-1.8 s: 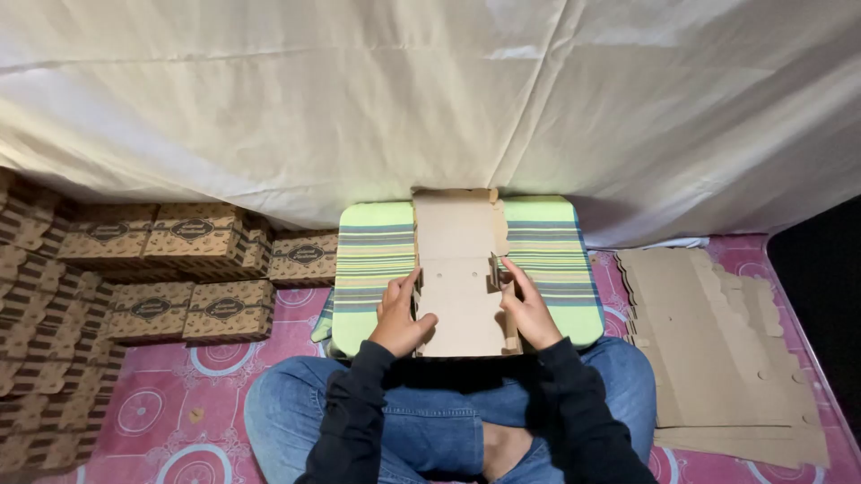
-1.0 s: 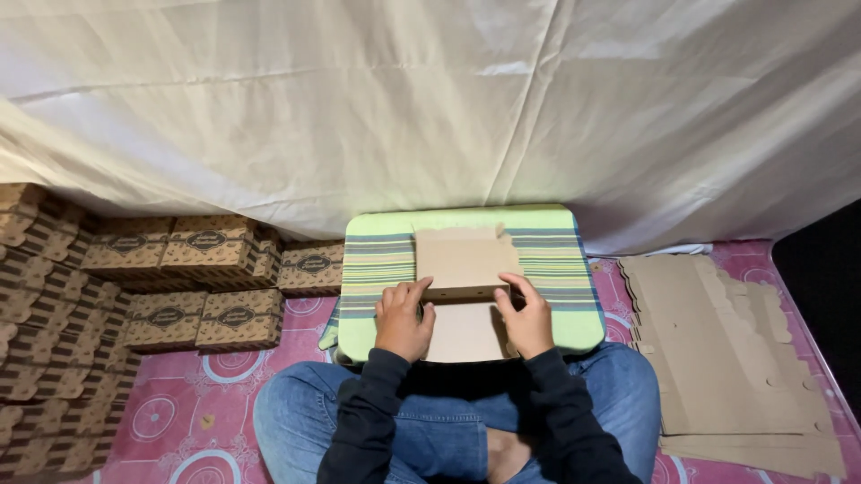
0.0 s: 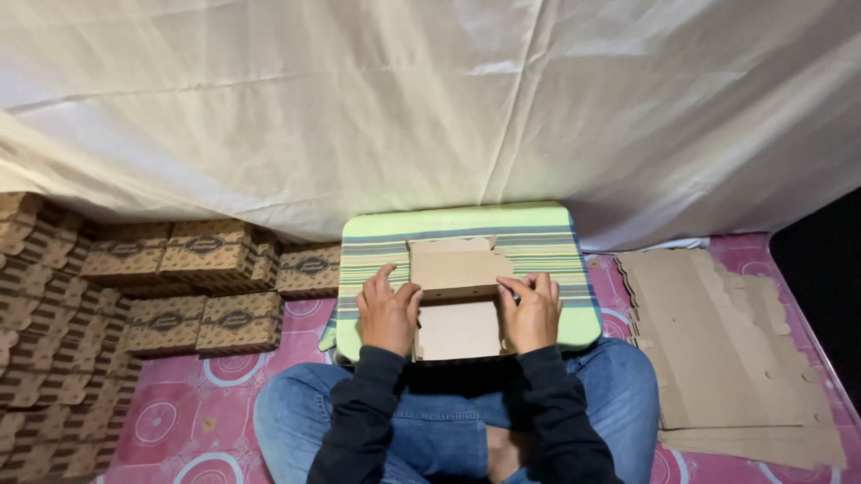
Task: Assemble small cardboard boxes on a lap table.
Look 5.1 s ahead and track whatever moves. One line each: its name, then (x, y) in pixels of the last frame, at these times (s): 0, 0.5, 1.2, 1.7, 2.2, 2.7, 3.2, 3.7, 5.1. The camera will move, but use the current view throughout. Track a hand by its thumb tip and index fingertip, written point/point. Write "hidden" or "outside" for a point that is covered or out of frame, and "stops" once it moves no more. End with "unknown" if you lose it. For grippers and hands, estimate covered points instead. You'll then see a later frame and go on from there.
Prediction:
left hand: (422, 299)/(416, 292) (416, 323)/(417, 291) (417, 315)/(409, 296) (417, 317)/(418, 310) (416, 314)/(413, 312) (417, 317)/(410, 311) (489, 315)/(488, 312) (490, 322)/(487, 311) (502, 329)/(509, 309)
right hand: (500, 291)/(499, 281) (418, 313)/(423, 301) (428, 315)/(426, 311) (431, 317)/(430, 314) (470, 321)/(471, 316) (504, 329)/(521, 302) (502, 321)/(507, 313) (508, 320)/(505, 311) (509, 322)/(518, 307)

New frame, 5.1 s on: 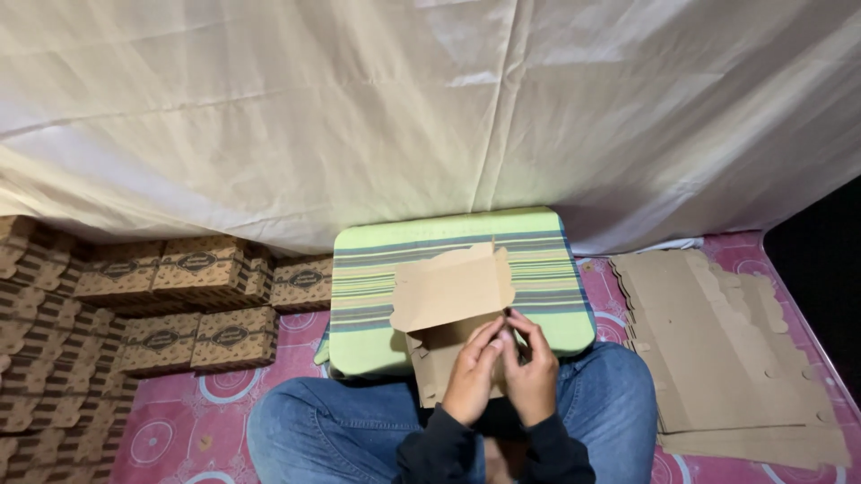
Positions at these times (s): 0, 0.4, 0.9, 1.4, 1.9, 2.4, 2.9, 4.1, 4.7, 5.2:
printed brown cardboard box: (455, 324) (470, 315) (462, 295) (481, 297) (485, 299) (477, 303) (473, 304) (459, 317) (475, 324) (474, 325)
left hand: (497, 340)/(504, 320) (392, 286)/(362, 273) (408, 283)/(392, 238) (436, 286)/(420, 259) (441, 280)/(441, 263) (442, 287)/(444, 268) (439, 295)/(439, 275) (383, 281)/(380, 266) (475, 303)/(474, 291) (488, 308)/(481, 296)
right hand: (504, 332)/(512, 317) (531, 331)/(536, 319) (528, 298)/(536, 283) (453, 257)/(453, 245) (458, 282)/(457, 270) (458, 287)/(457, 276) (453, 291)/(450, 280) (543, 282)/(549, 268) (511, 300)/(508, 295) (506, 305)/(503, 297)

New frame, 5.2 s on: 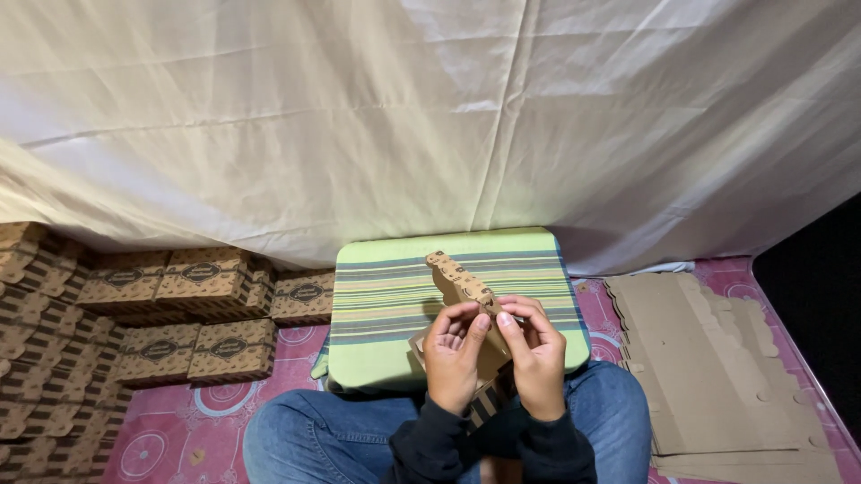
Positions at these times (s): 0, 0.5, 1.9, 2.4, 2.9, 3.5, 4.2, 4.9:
printed brown cardboard box: (471, 336) (471, 337) (463, 288) (460, 297) stops
left hand: (484, 321)/(478, 309) (473, 313)/(478, 300) (412, 257)/(413, 239) (419, 329)/(420, 307) (420, 338)/(424, 316) (423, 340)/(427, 318) (422, 335)/(418, 304) (422, 336)/(420, 309)
right hand: (503, 318)/(500, 310) (493, 321)/(494, 310) (522, 241)/(528, 228) (516, 320)/(508, 294) (512, 329)/(505, 307) stops

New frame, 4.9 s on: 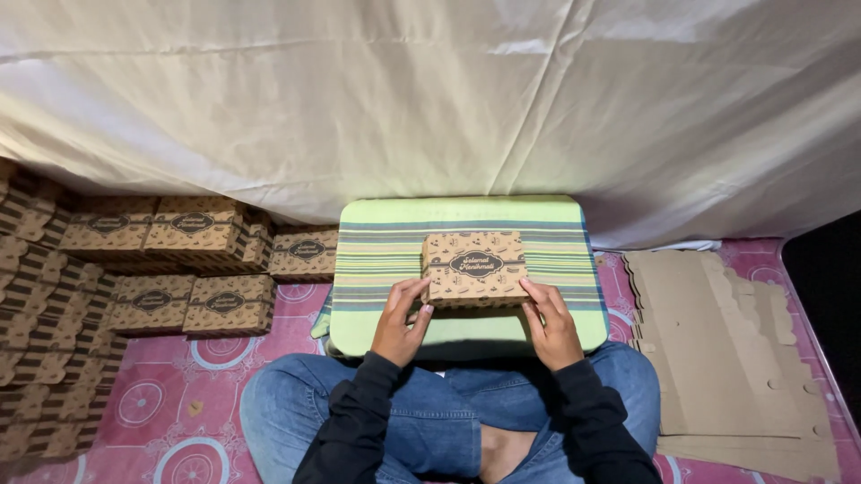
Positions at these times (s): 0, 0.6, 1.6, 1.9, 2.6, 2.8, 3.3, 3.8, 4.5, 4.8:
left hand: (431, 308)/(430, 279) (421, 298)/(424, 283) (424, 296)/(420, 280) (424, 294)/(419, 282) (415, 301)/(415, 280) (421, 294)/(415, 271) (417, 269)/(415, 244) (421, 305)/(423, 274) (424, 310)/(421, 279) (424, 311)/(422, 282)
right hand: (524, 305)/(526, 277) (523, 306)/(525, 278) (522, 305)/(522, 275) (514, 309)/(522, 276) (527, 296)/(533, 267) (516, 290)/(528, 258) (530, 258)/(526, 231) (525, 300)/(519, 276) (523, 305)/(518, 278) (517, 306)/(516, 279)

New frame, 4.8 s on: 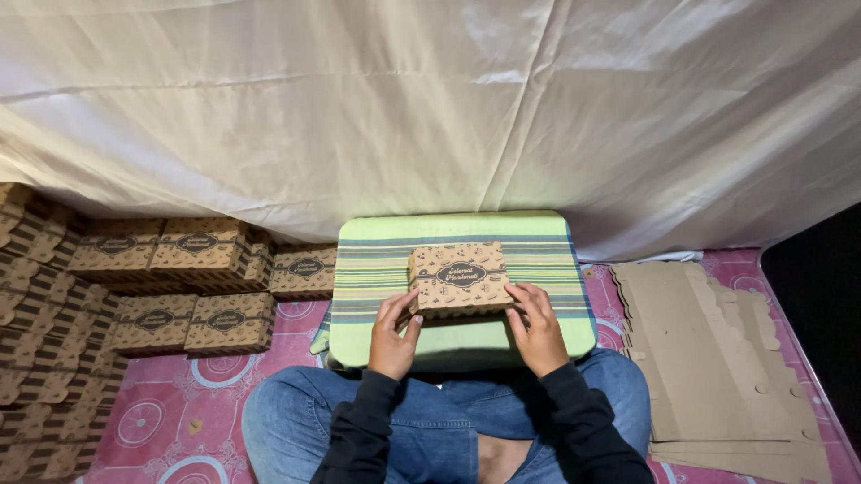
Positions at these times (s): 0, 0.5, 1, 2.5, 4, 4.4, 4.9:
printed brown cardboard box: (460, 278) (466, 277) (448, 277) (302, 263) (301, 254) stops
left hand: (421, 318)/(419, 290) (441, 308)/(421, 289) (412, 306)/(396, 297) (305, 273)/(292, 292) (421, 287)/(398, 251) (403, 279)/(378, 247) (402, 276)/(377, 244)
right hand: (509, 310)/(507, 284) (492, 315)/(513, 282) (494, 305)/(500, 294) (462, 292)/(464, 282) (536, 280)/(546, 247) (612, 287)/(625, 268) (633, 304)/(645, 309)

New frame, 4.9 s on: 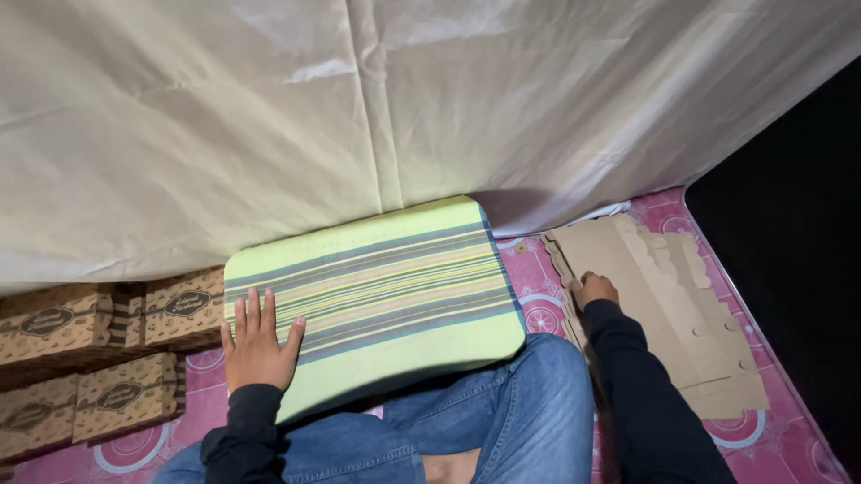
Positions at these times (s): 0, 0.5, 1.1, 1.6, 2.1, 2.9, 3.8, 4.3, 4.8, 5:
flat die-cut cardboard box blank: (640, 305) (644, 309) (707, 264) (324, 323) (331, 323) (312, 332) stops
left hand: (301, 322)/(266, 290) (298, 326)/(262, 295) (293, 331)/(259, 303) (252, 335)/(267, 320) (265, 342)/(239, 319) (376, 365)/(351, 317) (376, 365)/(351, 316) (377, 364)/(350, 315) (379, 362)/(334, 313) (368, 353)/(326, 310)
right hand: (571, 280)/(584, 282) (607, 283)/(613, 281) (744, 280)/(747, 265) (338, 380)/(336, 366) (453, 308)/(468, 289) (420, 309)/(428, 284) (385, 256)/(401, 217) (411, 378)/(434, 327) (431, 357)/(444, 328) (442, 334)/(448, 329)

